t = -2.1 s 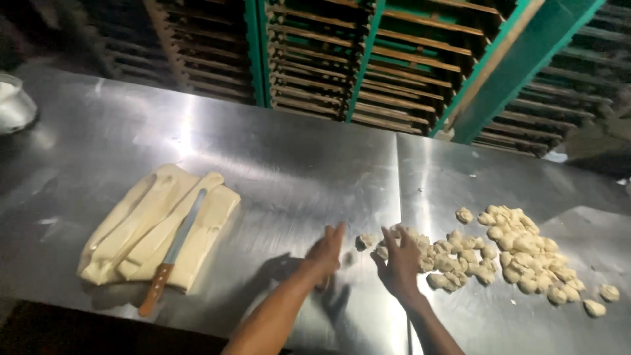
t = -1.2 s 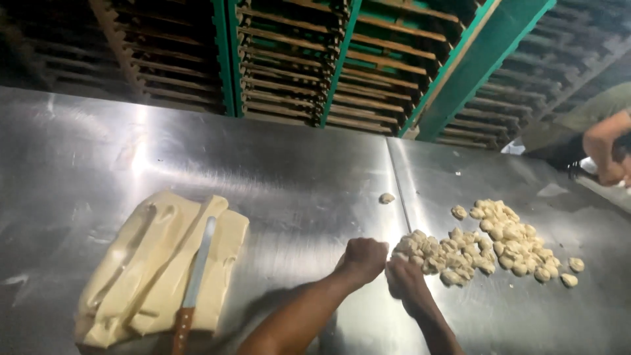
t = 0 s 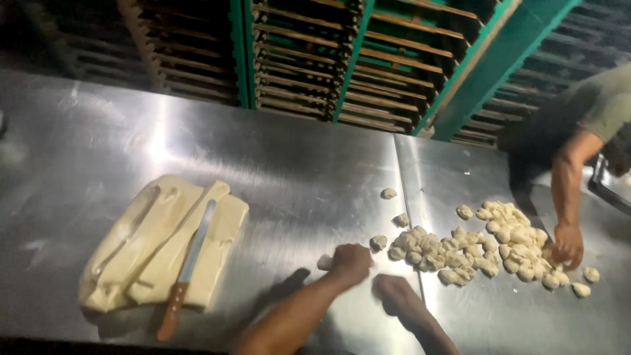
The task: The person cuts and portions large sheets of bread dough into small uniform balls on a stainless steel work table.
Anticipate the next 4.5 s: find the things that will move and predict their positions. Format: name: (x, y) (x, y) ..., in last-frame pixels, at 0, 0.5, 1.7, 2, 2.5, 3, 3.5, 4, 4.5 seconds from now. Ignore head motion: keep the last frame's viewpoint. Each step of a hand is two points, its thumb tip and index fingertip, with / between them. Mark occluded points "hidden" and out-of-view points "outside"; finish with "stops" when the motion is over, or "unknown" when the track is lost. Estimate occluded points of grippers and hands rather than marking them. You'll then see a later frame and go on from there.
short dough rope: (337, 261) (369, 247) (328, 305) (329, 268) (321, 291) (330, 264) (366, 264) (345, 247) (289, 313)
pile of dough balls: (446, 253) (446, 253) (446, 253) (446, 253) (446, 253) (446, 253) (446, 253) (446, 253) (445, 239)
left hand: (366, 261)/(362, 259) (375, 255)/(371, 248) (349, 324)/(349, 303) (357, 245)/(341, 221) (335, 323)/(334, 288) (334, 272)/(329, 273) (384, 270)/(382, 271) (359, 243)/(350, 249) (305, 283)/(297, 305)
right hand: (380, 277)/(381, 291) (393, 242)/(392, 235) outside/(450, 336) outside/(423, 343) (347, 303)/(343, 282) (339, 259)/(340, 251) (398, 249)/(391, 251) (403, 278)/(394, 281) (435, 216)/(431, 207)

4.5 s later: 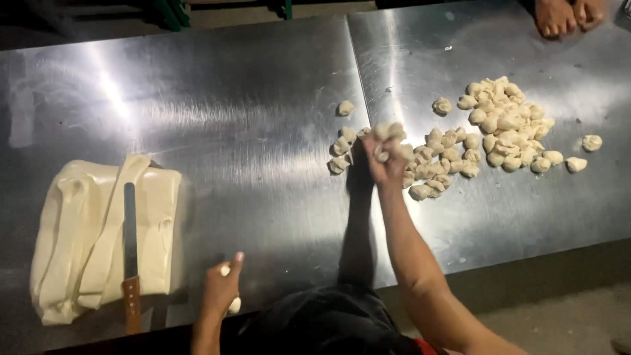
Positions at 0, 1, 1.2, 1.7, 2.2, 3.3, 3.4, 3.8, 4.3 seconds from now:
short dough rope: (230, 289) (232, 290) (232, 293) (218, 318) (233, 255) (270, 249) (276, 247) (333, 237) (336, 224)
pile of dough balls: (414, 156) (442, 140) (435, 137) (432, 146) stops
handful of dough balls: (344, 140) (344, 140) (344, 140) (350, 121) (462, 119) hidden hidden hidden hidden
left hand: (242, 255)/(241, 275) (242, 259)/(237, 281) (237, 262)/(235, 283) (224, 285)/(219, 308) (247, 260)/(230, 236) (275, 250)/(269, 248) (287, 251)/(281, 249) (333, 240)/(331, 243) (348, 231)/(330, 207)
right hand: (390, 143)/(387, 131) (477, 95)/(495, 95) (368, 143)/(378, 122) (334, 126)/(343, 106) (422, 135)/(428, 119) (274, 237)/(287, 228) (276, 239)/(282, 228) (344, 226)/(343, 241) (347, 235)/(348, 209)

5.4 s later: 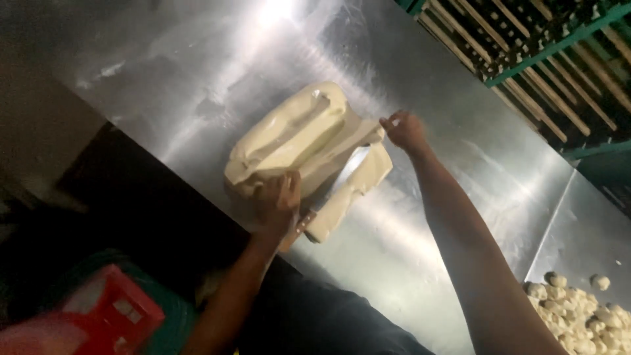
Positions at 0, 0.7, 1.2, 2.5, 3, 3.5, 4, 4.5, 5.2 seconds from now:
long dough strip: (330, 163) (422, 134) (420, 342) (386, 314) (403, 322) (398, 293) (406, 290) (408, 279) (465, 344)
left hand: (292, 190)/(290, 176) (379, 151)/(383, 146) (397, 325)/(424, 316) (369, 297)/(375, 282) outside/(479, 346) (433, 326)/(439, 313) outside/(544, 351) outside outside
right hand: (382, 122)/(390, 125) (483, 161)/(493, 166) outside/(466, 350) (480, 350)/(495, 349) outside outside outside outside outside

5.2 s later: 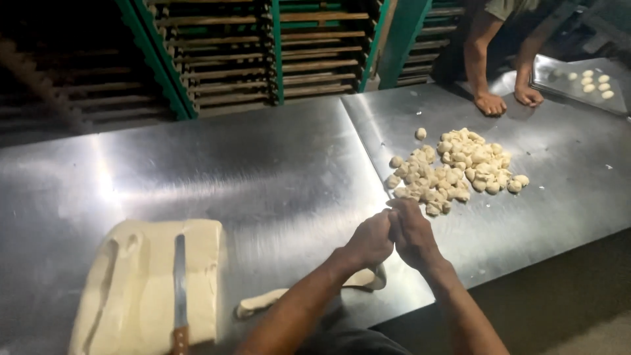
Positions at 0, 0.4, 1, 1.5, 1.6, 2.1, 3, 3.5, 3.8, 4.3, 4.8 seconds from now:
long dough strip: (350, 280) (339, 280) (344, 279) (345, 271) (341, 276) (301, 286) (351, 283) (294, 293) (322, 280) (325, 282) (325, 290)
left hand: (396, 229)/(397, 222) (356, 228)/(351, 230) (337, 248)/(327, 240) (377, 235)/(374, 229) (381, 230)/(373, 235) (355, 252)/(351, 249) (388, 228)/(386, 214) (399, 220)/(396, 222) (343, 225)/(336, 227) (374, 229)/(368, 234) (400, 229)/(398, 230)
right hand: (395, 214)/(394, 203) (364, 233)/(365, 239) (393, 242)/(397, 234) (387, 229)/(382, 218) (391, 219)/(392, 209) (351, 228)/(349, 224) (402, 224)/(396, 215) (407, 196)/(405, 207) (350, 253)/(355, 264) (388, 220)/(386, 208) (408, 216)/(406, 228)

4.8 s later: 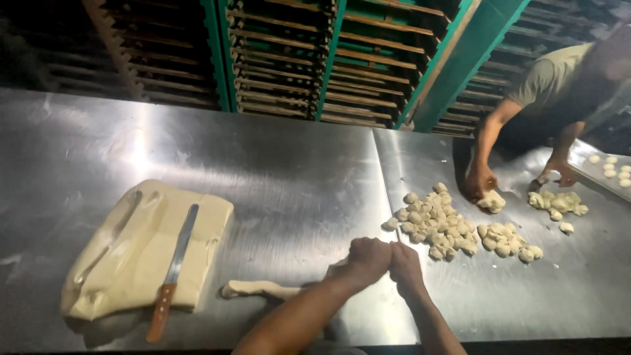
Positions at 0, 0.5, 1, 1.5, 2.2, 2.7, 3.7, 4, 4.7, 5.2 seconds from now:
long dough strip: (296, 292) (290, 291) (268, 283) (284, 284) (271, 283) (300, 275) (271, 266) (277, 271) (297, 276) (249, 283)
left hand: (382, 254)/(380, 255) (369, 259)/(374, 232) (370, 253)/(359, 253) (312, 239)/(311, 235) (376, 240)/(361, 245) (380, 240)/(377, 239) (365, 255)/(360, 253) (374, 251)/(371, 251) (361, 262)/(352, 262) (322, 243)/(320, 244)
right hand: (392, 244)/(388, 255) (378, 250)/(378, 239) (368, 236)/(368, 225) (321, 258)/(327, 265) (372, 238)/(374, 226) (388, 218)/(384, 229) (373, 233)/(371, 235) (377, 254)/(369, 267) (380, 249)/(375, 238) (327, 273)/(329, 286)

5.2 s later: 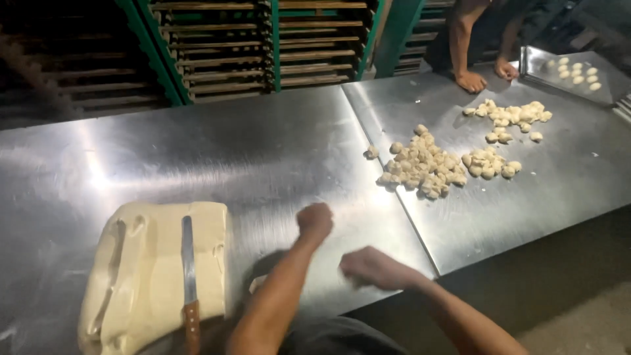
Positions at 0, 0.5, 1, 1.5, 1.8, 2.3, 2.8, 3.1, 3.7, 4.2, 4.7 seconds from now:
long dough strip: (271, 276) (292, 252) (296, 261) (338, 251) (361, 217) (327, 223) (325, 221) (362, 201) (331, 231) (377, 187) (326, 194)
left hand: (331, 219)/(329, 220) (330, 233)/(326, 226) (377, 230)/(370, 231) (342, 215)/(343, 191) (374, 210)/(368, 208) (339, 206)/(338, 208) (338, 209)/(342, 182) (370, 207)/(363, 211) (338, 214)/(336, 203) (382, 195)/(373, 198) (336, 192)/(335, 191)
right hand: (350, 249)/(354, 261) (332, 219)/(333, 209) (377, 206)/(374, 210) (373, 218)/(371, 205) (386, 196)/(385, 186) (352, 195)/(352, 208) (349, 204)/(350, 192) (371, 187)/(372, 178) (383, 222)/(385, 218) (387, 174)/(382, 168) (354, 210)/(352, 224)

